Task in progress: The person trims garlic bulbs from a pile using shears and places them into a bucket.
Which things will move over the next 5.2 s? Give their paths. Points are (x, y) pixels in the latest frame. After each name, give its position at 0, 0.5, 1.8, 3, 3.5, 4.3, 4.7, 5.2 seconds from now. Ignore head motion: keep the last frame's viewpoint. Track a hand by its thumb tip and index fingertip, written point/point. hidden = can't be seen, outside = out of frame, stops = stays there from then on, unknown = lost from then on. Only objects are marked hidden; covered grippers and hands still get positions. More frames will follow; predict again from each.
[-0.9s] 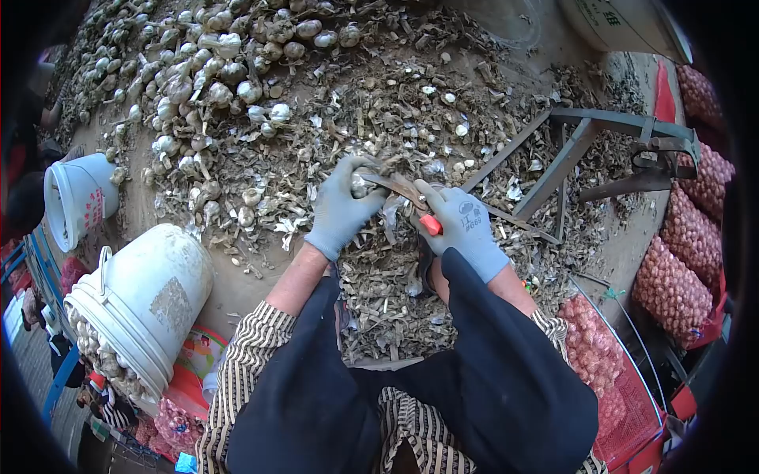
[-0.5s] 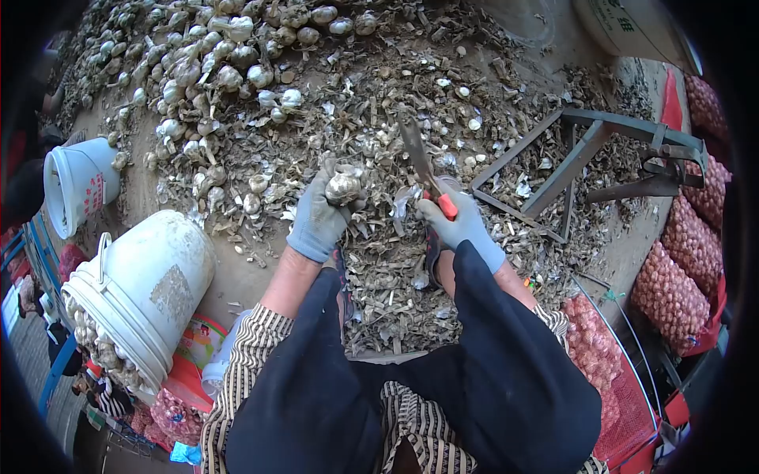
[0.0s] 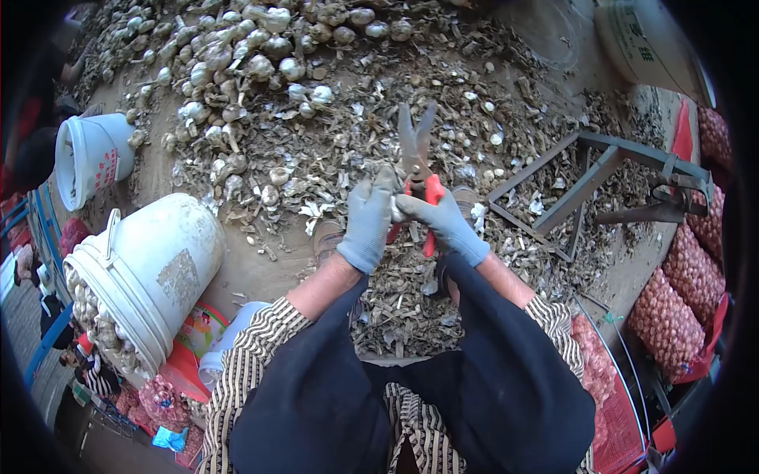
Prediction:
red-handled shears: (417, 173) (429, 163) (387, 198) (419, 195) (415, 217) (381, 223) (388, 230) (376, 245)
garlic bulb: (393, 204) (398, 198) (341, 184) (313, 210) (313, 216) (312, 226) (314, 230) hidden
garlic bulb: (279, 175) (279, 175) (279, 175) (279, 175) (265, 198) (330, 226) (333, 227) (245, 292)
left hand: (386, 170)/(398, 179) (390, 220)/(405, 166) (354, 195)/(331, 177) (308, 225)/(315, 190) (271, 204)/(259, 191) (338, 244)/(343, 213) (345, 253)/(352, 224) (298, 313)/(294, 253)
right hand: (399, 199)/(395, 194) (406, 188)/(411, 180) (403, 216)/(397, 176) (413, 220)/(415, 202) (407, 232)/(406, 198) (409, 234)/(386, 197) (413, 247)/(390, 211) (416, 265)/(383, 210)

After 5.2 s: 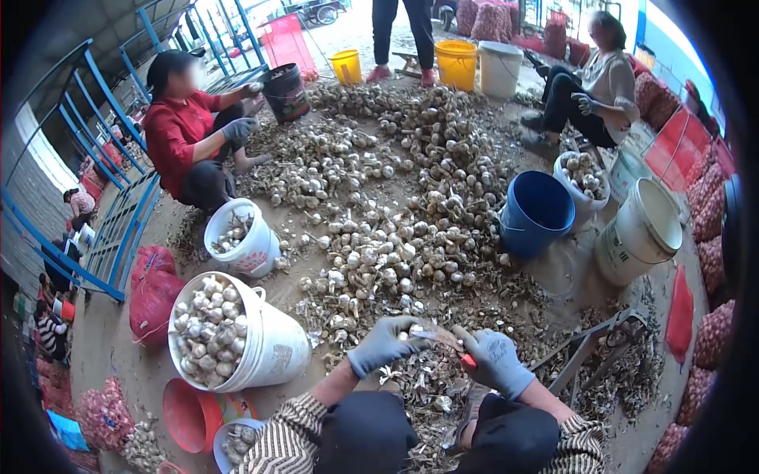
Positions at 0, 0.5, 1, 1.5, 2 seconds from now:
red-handled shears: (451, 344) (416, 394) (447, 466) (417, 469) (410, 473)
garlic bulb: hidden hidden hidden (342, 458) (348, 473)
garlic bulb: (415, 332) (331, 394) (347, 465) (360, 439) (360, 457)
left hand: (429, 343)/(431, 330) (349, 440)/(366, 400) outside/(373, 463) (338, 440)/(348, 422) (344, 460)/(359, 445)
right hand: (462, 358)/(458, 328) (447, 415)/(423, 381) outside/(444, 462) outside outside

